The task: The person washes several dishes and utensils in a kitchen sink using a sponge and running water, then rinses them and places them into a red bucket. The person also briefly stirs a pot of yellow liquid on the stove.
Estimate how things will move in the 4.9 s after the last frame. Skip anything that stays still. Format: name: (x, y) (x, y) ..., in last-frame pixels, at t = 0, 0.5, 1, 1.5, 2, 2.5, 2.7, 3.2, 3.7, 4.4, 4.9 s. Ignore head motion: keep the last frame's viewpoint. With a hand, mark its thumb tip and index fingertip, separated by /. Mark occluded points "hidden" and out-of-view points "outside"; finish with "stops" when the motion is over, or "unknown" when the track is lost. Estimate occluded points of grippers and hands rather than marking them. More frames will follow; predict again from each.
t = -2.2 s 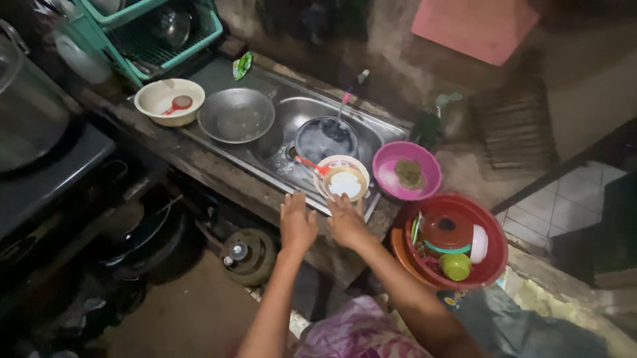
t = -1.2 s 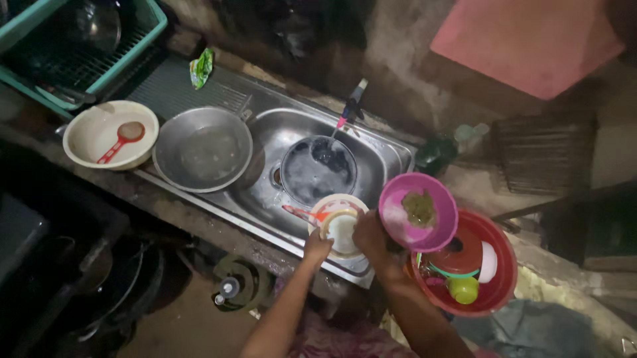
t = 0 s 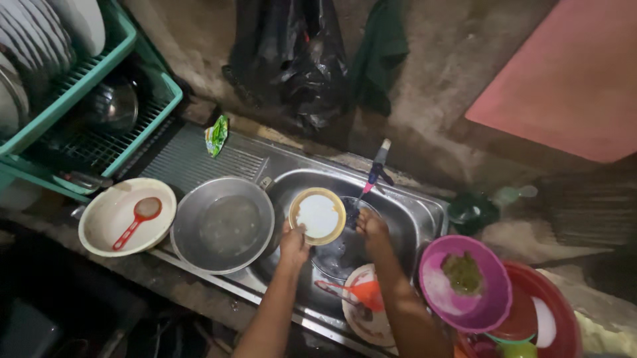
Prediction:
small white saucer with tan rim: (317, 216) (305, 209) (304, 205) (326, 203) (342, 203) (347, 201) (337, 203) (339, 207) (340, 206) (334, 209) (335, 211)
left hand: (304, 226)/(298, 212) (296, 216)/(290, 208) (296, 215)/(288, 205) (316, 212)/(312, 200) (324, 199)/(326, 199) (325, 200)/(330, 194) (317, 203)/(325, 198) (315, 203)/(325, 202) (313, 202)/(328, 205) (308, 204)/(326, 206) (310, 208)/(326, 212)
right hand: (364, 211)/(360, 211) (335, 215)/(331, 211) (360, 220)/(359, 216) (348, 208)/(348, 206) (363, 205)/(368, 196) (323, 219)/(324, 200) (334, 222)/(346, 202) (334, 228)/(342, 208) (322, 228)/(323, 207) (326, 230)/(327, 210) (319, 232)/(321, 212)

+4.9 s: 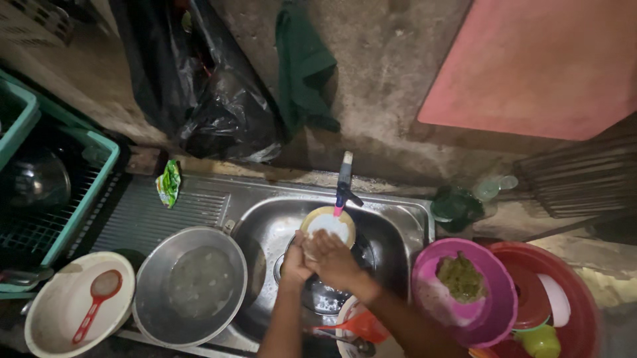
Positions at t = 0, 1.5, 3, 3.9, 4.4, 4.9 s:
small white saucer with tan rim: (327, 229) (346, 255) (602, 318) (540, 305) (538, 301) (519, 327)
left hand: (299, 231)/(318, 231) (314, 254)/(326, 253) (578, 318)/(573, 312) (561, 320)/(536, 311) (562, 317)/(539, 308) (570, 328)/(565, 324)
right hand: (313, 262)/(311, 239) (370, 244)/(367, 245) outside (570, 311)/(562, 309) (567, 313)/(557, 308) (569, 325)/(562, 318)

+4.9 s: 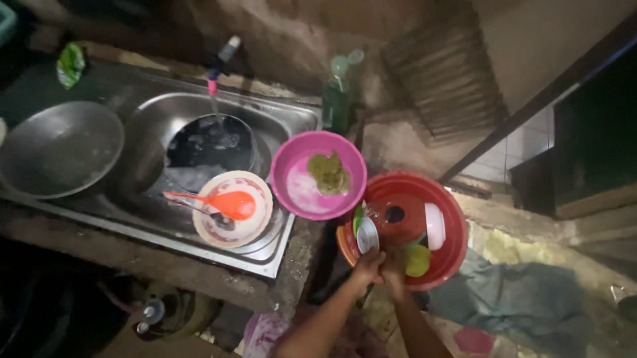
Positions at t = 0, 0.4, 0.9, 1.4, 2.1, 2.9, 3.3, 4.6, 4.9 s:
orange plastic rice paddle: (226, 204) (226, 204) (226, 204) (225, 223) (143, 178) (156, 170) (194, 154) (211, 140) (224, 145)
metal spoon: (216, 218) (216, 218) hidden hidden hidden (141, 171) hidden (189, 135) (197, 136)
left hand: (382, 253)/(384, 254) (337, 254)/(341, 254) (223, 220)/(221, 203) (227, 214)/(228, 209) (154, 190)/(155, 182) (166, 180)/(169, 174) (194, 165)/(198, 162) (203, 152)/(196, 147) (201, 144)/(204, 148)
right hand: (381, 251)/(380, 246) (340, 242)/(337, 239) (246, 234)/(242, 225) (231, 213)/(231, 210) (215, 165)/(213, 163) (187, 157)/(182, 159) (192, 156)/(189, 161) (213, 145)/(217, 142) (225, 148)/(230, 147)

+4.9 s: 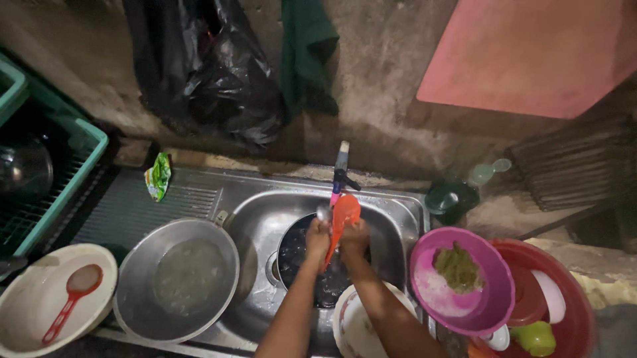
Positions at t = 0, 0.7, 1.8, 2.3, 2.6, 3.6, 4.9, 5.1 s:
small white saucer with tan rim: (499, 338) (499, 338) (499, 338) (499, 338) (499, 338) (480, 306) (482, 320) (482, 320)
orange plastic rice paddle: (343, 217) (331, 217) (350, 225) (423, 211) (479, 248) (461, 284) (493, 336) (498, 345)
metal spoon: (322, 214) hidden hidden hidden hidden hidden (516, 332) (516, 332)
white bowl with red floral pattern: (373, 321) (373, 321) (373, 321) (373, 321) (373, 321) (373, 321) (390, 320) (392, 320)
left hand: (328, 221)/(329, 224) (313, 207)/(330, 211) (337, 233)/(337, 220) (457, 250)/(454, 233) (513, 285)/(506, 271) (495, 304)/(494, 301) (403, 324)/(391, 314) (368, 329)/(346, 326)
right hand: (346, 220)/(348, 217) (336, 221)/(336, 222) (371, 245)/(370, 236) (477, 268)/(471, 256) (543, 299)/(531, 296) (507, 318)/(514, 301) (434, 328)/(432, 311) (414, 326)/(420, 296)

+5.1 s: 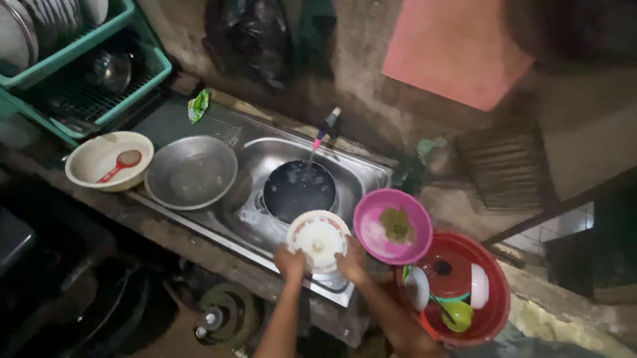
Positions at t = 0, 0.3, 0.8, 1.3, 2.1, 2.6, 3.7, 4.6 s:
white bowl with red floral pattern: (318, 242) (312, 242) (268, 214) (225, 202) (176, 184) (172, 177) (262, 183) (291, 191)
left hand: (301, 248)/(285, 243) (289, 249)/(289, 242) (248, 226)/(244, 213) (212, 213)/(201, 199) (168, 190)/(157, 182) (169, 182)/(158, 174) (252, 187)/(249, 177) (273, 191)/(284, 190)
right hand: (336, 253)/(347, 234) (335, 247)/(347, 228) (302, 217)/(303, 202) (283, 202)/(286, 200) (216, 171)/(213, 170) (193, 178)/(189, 173) (268, 205)/(271, 204) (276, 193)/(277, 180)

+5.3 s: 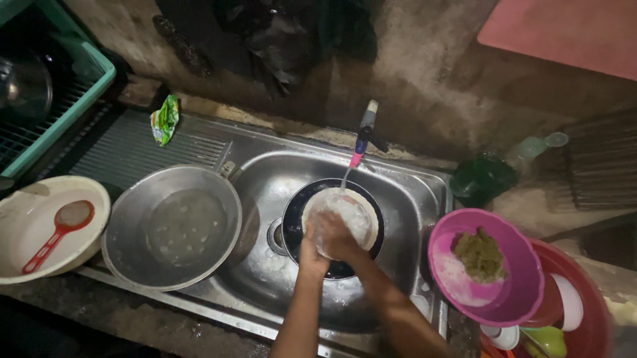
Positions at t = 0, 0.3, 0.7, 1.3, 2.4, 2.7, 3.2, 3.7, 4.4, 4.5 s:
white bowl with red floral pattern: (340, 223) (339, 222) (336, 227) (343, 227) (347, 237) (341, 225) (319, 204) (328, 227) (328, 219) (323, 222)
left hand: (307, 222)/(322, 214) (306, 224)/(323, 218) (293, 228)/(315, 221) (309, 228)/(314, 223) (311, 249)/(315, 246) (299, 220)/(311, 226) (299, 223)/(290, 204) (293, 224)/(304, 230) (293, 219)/(302, 218) (290, 213)/(292, 216)
right hand: (324, 238)/(318, 223) (337, 223)/(340, 212) (319, 261)/(315, 251) (372, 221)/(367, 217) (373, 219)/(372, 215) (343, 259)/(328, 241) (349, 224)/(358, 202) (331, 246)/(331, 241) (349, 222)/(359, 210) (355, 207)/(368, 197)

